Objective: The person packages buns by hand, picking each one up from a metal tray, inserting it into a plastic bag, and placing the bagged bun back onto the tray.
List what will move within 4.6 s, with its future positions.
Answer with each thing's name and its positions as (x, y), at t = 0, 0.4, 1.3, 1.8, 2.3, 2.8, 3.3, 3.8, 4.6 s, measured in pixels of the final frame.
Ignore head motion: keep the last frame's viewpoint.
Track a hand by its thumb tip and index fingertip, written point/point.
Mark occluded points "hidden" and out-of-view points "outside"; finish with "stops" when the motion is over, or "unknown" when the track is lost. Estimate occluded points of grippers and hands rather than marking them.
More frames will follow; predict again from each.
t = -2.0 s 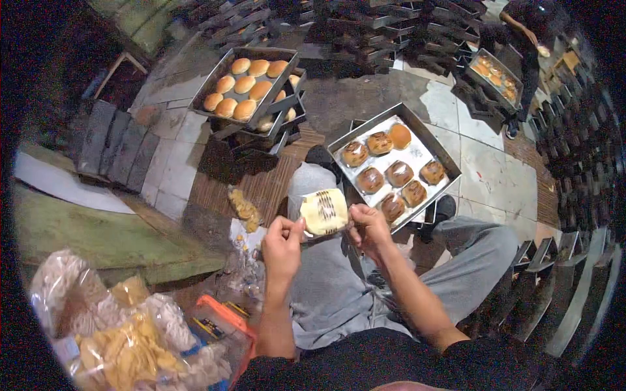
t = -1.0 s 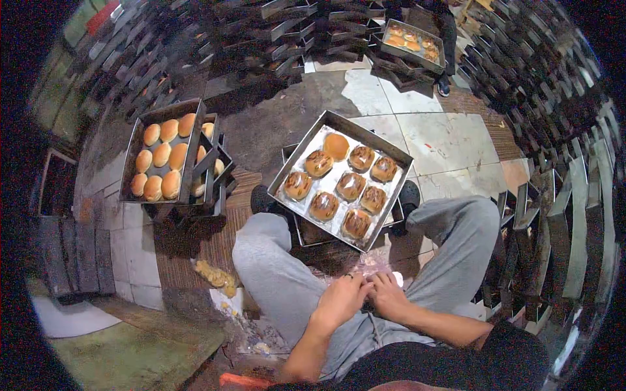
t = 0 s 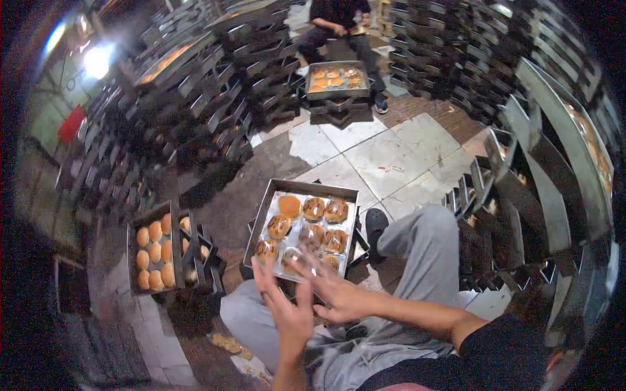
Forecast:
round golden bun: (289, 205) (289, 205) (266, 305) (257, 268) (237, 286) (248, 330) (258, 335) (259, 331) (254, 207)
clear printed plastic bag: (298, 274) (198, 282) (226, 289) (259, 263) (237, 283) (252, 327) (264, 332) (260, 331) (254, 207)
left hand: (308, 284)/(292, 263) (196, 303)/(204, 288) (199, 295)/(212, 275) (246, 288)/(258, 266) (221, 301)/(233, 278) (235, 333)/(227, 330) (232, 327)/(229, 330) (263, 344)/(258, 343) (251, 339)/(240, 334)
right hand: (315, 312)/(295, 272) (267, 244)/(267, 237) (286, 314)/(267, 287) (284, 306)/(262, 286) (304, 318)/(299, 314) (261, 312)/(258, 305) (260, 299)/(263, 296) (274, 307)/(276, 314) (332, 277)/(342, 280)

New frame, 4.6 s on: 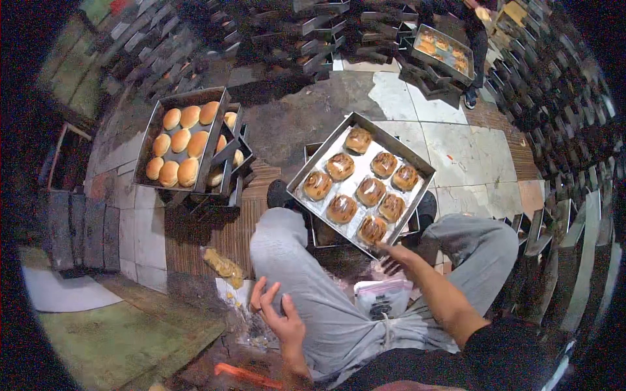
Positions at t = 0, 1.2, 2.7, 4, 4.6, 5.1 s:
round golden bun: hidden (396, 221) (396, 221) (388, 215) (345, 242) (316, 227)
clear printed plastic bag: hidden hidden (385, 290) (289, 197) (326, 211) (313, 218)
left hand: (285, 296)/(274, 286) (386, 303)/(381, 298) (390, 289)/(391, 281) (274, 200)/(290, 187) (302, 238)/(332, 214) (290, 241)/(318, 214)

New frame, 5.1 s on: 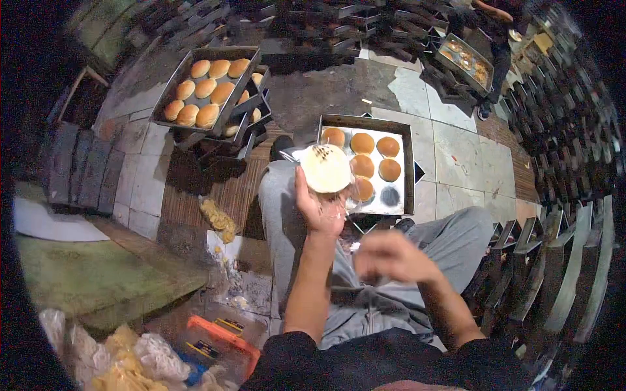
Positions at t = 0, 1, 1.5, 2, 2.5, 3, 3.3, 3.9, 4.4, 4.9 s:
round golden bun: (326, 168) (323, 223) (307, 200) (342, 222) (395, 196) stops
round golden bun: (362, 189) (362, 189) (362, 189) (362, 189) (362, 189) (362, 189) (362, 189) (362, 189) (360, 190) (375, 190)
clear printed plastic bag: (323, 165) (322, 219) (306, 199) (340, 222) (395, 196) stops
clear printed plastic bag: hidden hidden hidden hidden hidden (383, 255) (410, 253) (412, 231) (279, 123) (313, 155)
left hand: (301, 171)/(331, 154) (300, 240)/(295, 239) (287, 209)/(273, 217) (357, 265)/(360, 241) (235, 279)/(225, 274) (376, 262)/(371, 258) (375, 244)/(380, 235) (402, 219)/(390, 187) (274, 135)/(273, 133) (293, 143)/(298, 137)
right hand: (356, 256)/(358, 255) (356, 231)/(354, 220) (342, 184)/(341, 191) (371, 215)/(357, 215) (386, 240)/(389, 237) (384, 274)/(382, 265) (410, 270)/(407, 254) (372, 247)/(382, 202) (369, 177)/(374, 180) (387, 198)/(383, 187)

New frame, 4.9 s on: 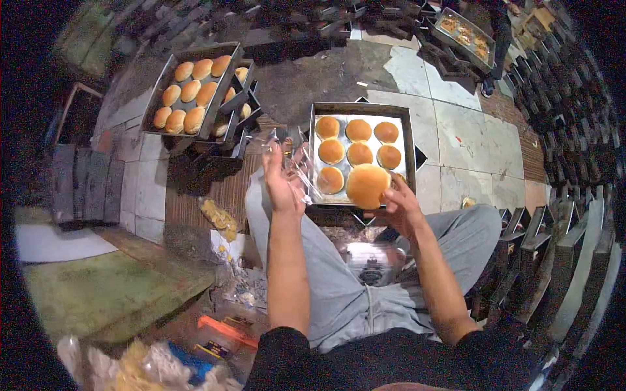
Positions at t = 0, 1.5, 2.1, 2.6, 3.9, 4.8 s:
round golden bun: (369, 186) (300, 230) (291, 198) (340, 205) (370, 184) (370, 184)
clear printed plastic bag: (289, 161) (300, 220) (294, 197) (338, 203) (370, 184) (370, 184)
clear printed plastic bag: hidden hidden hidden hidden (383, 253) (258, 152)
left hand: (270, 147)/(277, 138) (276, 246)/(267, 241) (257, 224)/(254, 234) (356, 251)/(345, 229) (369, 251)/(375, 238) (246, 152)/(257, 143)
right hand: (382, 194)/(378, 181) (326, 233)/(325, 227) (323, 193)/(325, 203) (356, 204)/(349, 199) (386, 282)/(385, 251) (321, 181)/(320, 177)

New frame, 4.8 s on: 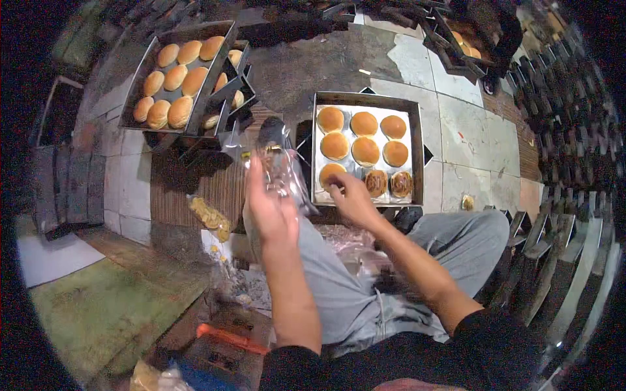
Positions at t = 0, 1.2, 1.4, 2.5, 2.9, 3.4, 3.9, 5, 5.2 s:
round golden bun: (332, 176) (360, 173) (346, 174) (340, 200) (315, 207) (291, 202) (313, 235) (310, 228) (305, 224)
clear printed plastic bag: (269, 161) (351, 160) (340, 163) (331, 188) (305, 196) (283, 196) (313, 232) (310, 226) (305, 221)
left hand: (255, 163)/(266, 149) (370, 215)/(393, 189) (351, 208)/(380, 183) (327, 277)/(361, 229) (303, 290)/(334, 231) (262, 287)/(302, 238) (295, 292)/(284, 281) (292, 305)/(291, 300) (281, 304)/(273, 303)
right hand: (335, 188)/(333, 182) (396, 256)/(400, 235) (387, 264)/(387, 252) (384, 324)/(383, 311) (376, 348)/(372, 339) (376, 352)/(366, 344) (359, 275)/(357, 267) (364, 262)/(361, 257) (361, 264)/(357, 259)

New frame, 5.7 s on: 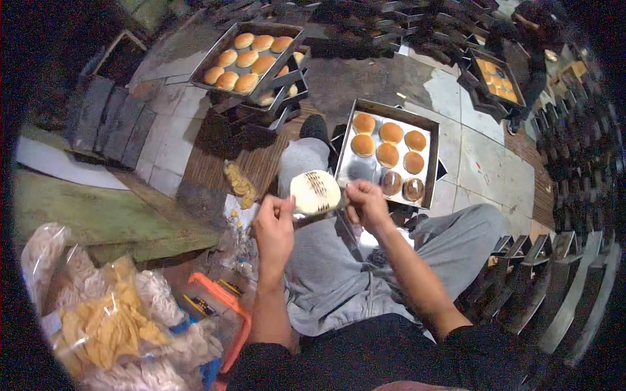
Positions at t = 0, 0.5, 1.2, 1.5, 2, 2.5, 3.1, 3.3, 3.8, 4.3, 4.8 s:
round golden bun: (315, 193) (360, 191) (361, 170) (361, 170) (361, 170) (361, 170) (361, 170) (361, 170) (361, 170) hidden hidden
round golden bun: (413, 162) (413, 162) (413, 162) (413, 162) (413, 162) (413, 162) (409, 162) (412, 164) (380, 200) (358, 168) (350, 162)
clear printed plastic bag: (315, 193) (360, 191) (361, 170) (361, 170) (361, 170) (361, 170) (361, 170) (361, 170) (361, 170) hidden hidden
clear printed plastic bag: hidden hidden hidden (403, 233) (420, 218) (292, 121) (341, 121) (352, 121) (322, 129) (341, 138) (330, 135)
left hand: (293, 201)/(288, 209) (375, 214)/(372, 191) (386, 229)/(381, 224) (397, 238)/(394, 230) (424, 222)/(438, 194) (286, 131)/(289, 124) (323, 120)/(336, 115) (340, 125)/(349, 116) (302, 131)/(316, 119) (320, 136)/(343, 130) (311, 134)/(338, 128)
right hand: (348, 185)/(347, 195) (377, 178)/(373, 176) (385, 256)/(383, 239) (413, 241)/(411, 230) (401, 233)/(416, 193) (392, 158)/(396, 154) (418, 157)/(418, 160) (433, 169)/(429, 160) (404, 214)/(403, 193) (375, 183)/(371, 161) (367, 186)/(361, 165)

